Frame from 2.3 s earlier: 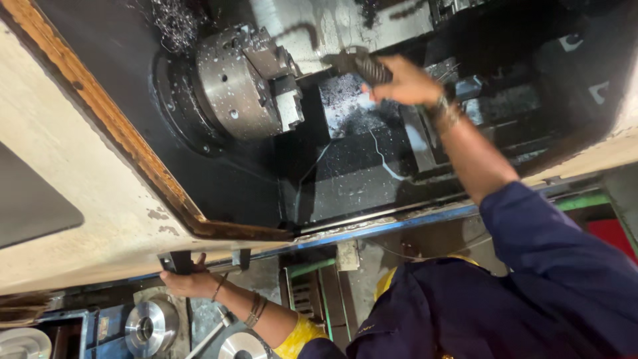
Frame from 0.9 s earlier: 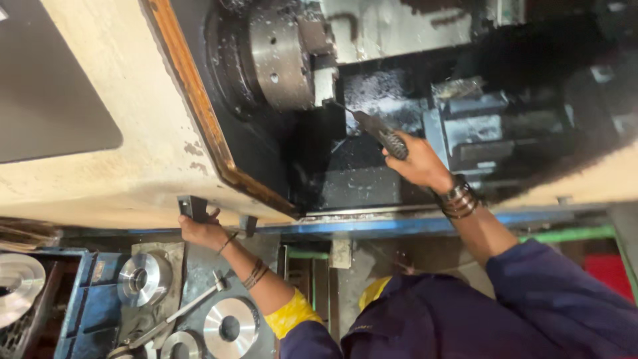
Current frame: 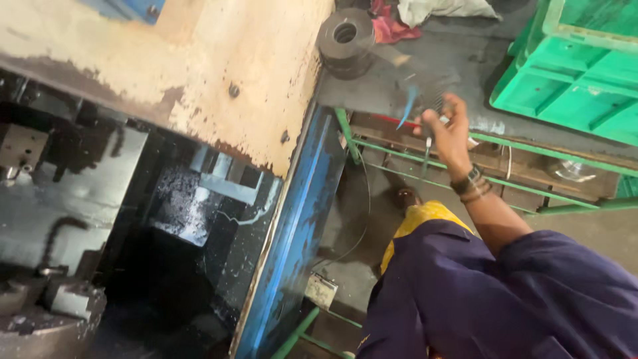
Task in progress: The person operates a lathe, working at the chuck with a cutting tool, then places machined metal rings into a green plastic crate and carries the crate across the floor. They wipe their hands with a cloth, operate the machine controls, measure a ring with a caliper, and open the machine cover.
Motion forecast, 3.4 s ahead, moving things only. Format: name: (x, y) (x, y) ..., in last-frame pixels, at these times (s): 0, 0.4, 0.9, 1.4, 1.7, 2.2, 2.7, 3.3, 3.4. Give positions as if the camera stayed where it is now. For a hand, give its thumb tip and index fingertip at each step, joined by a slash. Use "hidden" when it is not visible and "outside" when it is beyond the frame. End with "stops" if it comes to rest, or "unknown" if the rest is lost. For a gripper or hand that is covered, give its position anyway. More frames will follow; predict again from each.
black air blow gun: (431, 108) (454, 73) (454, 73) (454, 73) hidden hidden hidden hidden hidden
dark metal ring blank: (346, 35) (346, 35) (354, 57) (364, 157) (352, 296) (230, 278) (79, 263) (87, 267) (81, 270)
left hand: (244, 317)/(237, 327) (384, 91)/(352, 77) (378, 90)/(356, 66) (354, 176)/(351, 166) (339, 290)/(337, 270) (247, 357)/(247, 354) outside outside outside
right hand: (424, 114)/(437, 94) (423, 95)/(434, 68) (419, 135)/(424, 113) (400, 157)/(397, 113) (389, 302)/(309, 268) (271, 286)/(229, 273) (121, 273)/(54, 233) (152, 263)/(59, 261) (149, 269)/(55, 259)

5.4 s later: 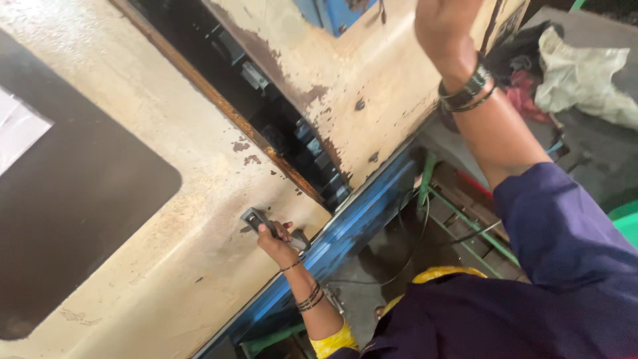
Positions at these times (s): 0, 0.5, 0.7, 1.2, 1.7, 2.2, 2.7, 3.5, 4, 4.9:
cream sliding lathe door with window: (169, 184) (197, 159) (195, 165) (180, 337) stops
left hand: (259, 226)/(279, 236) (281, 200)/(303, 206) (286, 198)/(303, 198) (313, 322)/(311, 324) outside outside outside outside outside outside

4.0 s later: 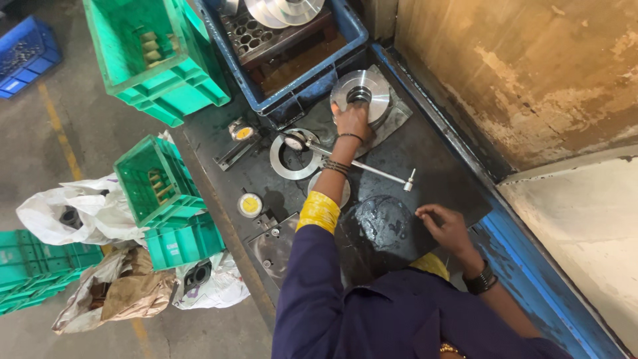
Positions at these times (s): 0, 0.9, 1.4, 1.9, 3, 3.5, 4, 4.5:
green plastic crate with peg rack: (158, 55) (158, 55) (158, 55) (158, 55) (158, 55) (158, 55) (165, 39) (161, 72)
left hand: (365, 121)/(367, 105) (387, 246)/(393, 240) (375, 276)/(380, 271) outside (195, 274)/(203, 262) (185, 138)/(202, 124) (197, 57)/(226, 63) (143, 106)/(165, 112)
right hand: (423, 215)/(419, 209) (397, 229)/(403, 227) (397, 267)/(403, 262) outside (255, 278)/(253, 258) (260, 268)/(269, 239) (272, 257)/(279, 242) (250, 146)/(256, 132)

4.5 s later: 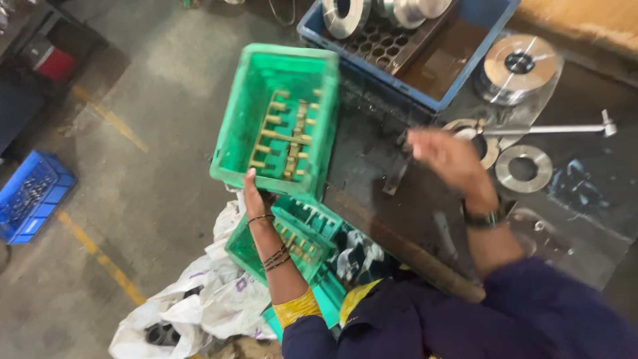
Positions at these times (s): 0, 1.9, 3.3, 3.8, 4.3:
green plastic crate with peg rack: (279, 122) (306, 134) (303, 126) stops
left hand: (251, 169)/(266, 169) (282, 185)/(260, 182) (274, 182)/(260, 178) (278, 181)/(258, 176) (283, 178)/(260, 174)

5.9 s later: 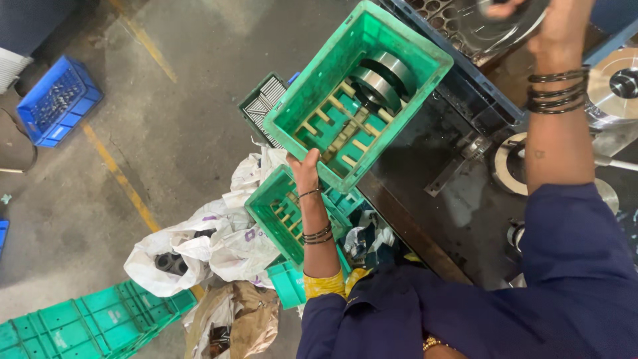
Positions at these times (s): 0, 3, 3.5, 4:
machined steel ring: (500, 14) (362, 110) stops

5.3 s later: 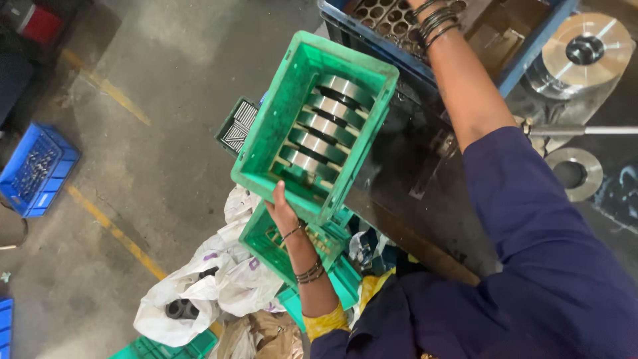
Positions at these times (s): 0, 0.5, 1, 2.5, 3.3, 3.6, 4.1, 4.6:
green plastic crate with peg rack: (317, 127) (313, 132) (317, 127) (321, 128) (311, 113) (312, 134) (326, 240) outside
machined steel ring: (346, 92) (346, 92) (346, 92) (350, 86) (323, 67) (316, 92) (328, 207) outside
machined steel ring: (336, 111) (336, 111) (336, 111) (339, 104) (318, 92) (316, 117) (330, 230) outside
machined steel ring: (327, 129) (327, 129) (327, 129) (330, 122) (316, 111) (317, 135) (333, 245) outside
machined steel ring: (318, 148) (318, 148) (318, 148) (322, 139) (313, 130) (319, 153) (336, 261) outside
machined steel ring: (308, 166) (308, 166) (308, 166) (312, 157) (311, 146) (321, 170) (339, 276) outside
machined steel ring: hidden hidden (384, 70) (303, 173) (311, 154) (324, 179) (342, 284) outside
left hand: (278, 183)/(271, 180) (276, 189)/(273, 185) (266, 179)/(268, 172) (284, 164)/(280, 170) (295, 152)/(299, 167) (312, 185)/(317, 199) (329, 298)/(335, 295) outside

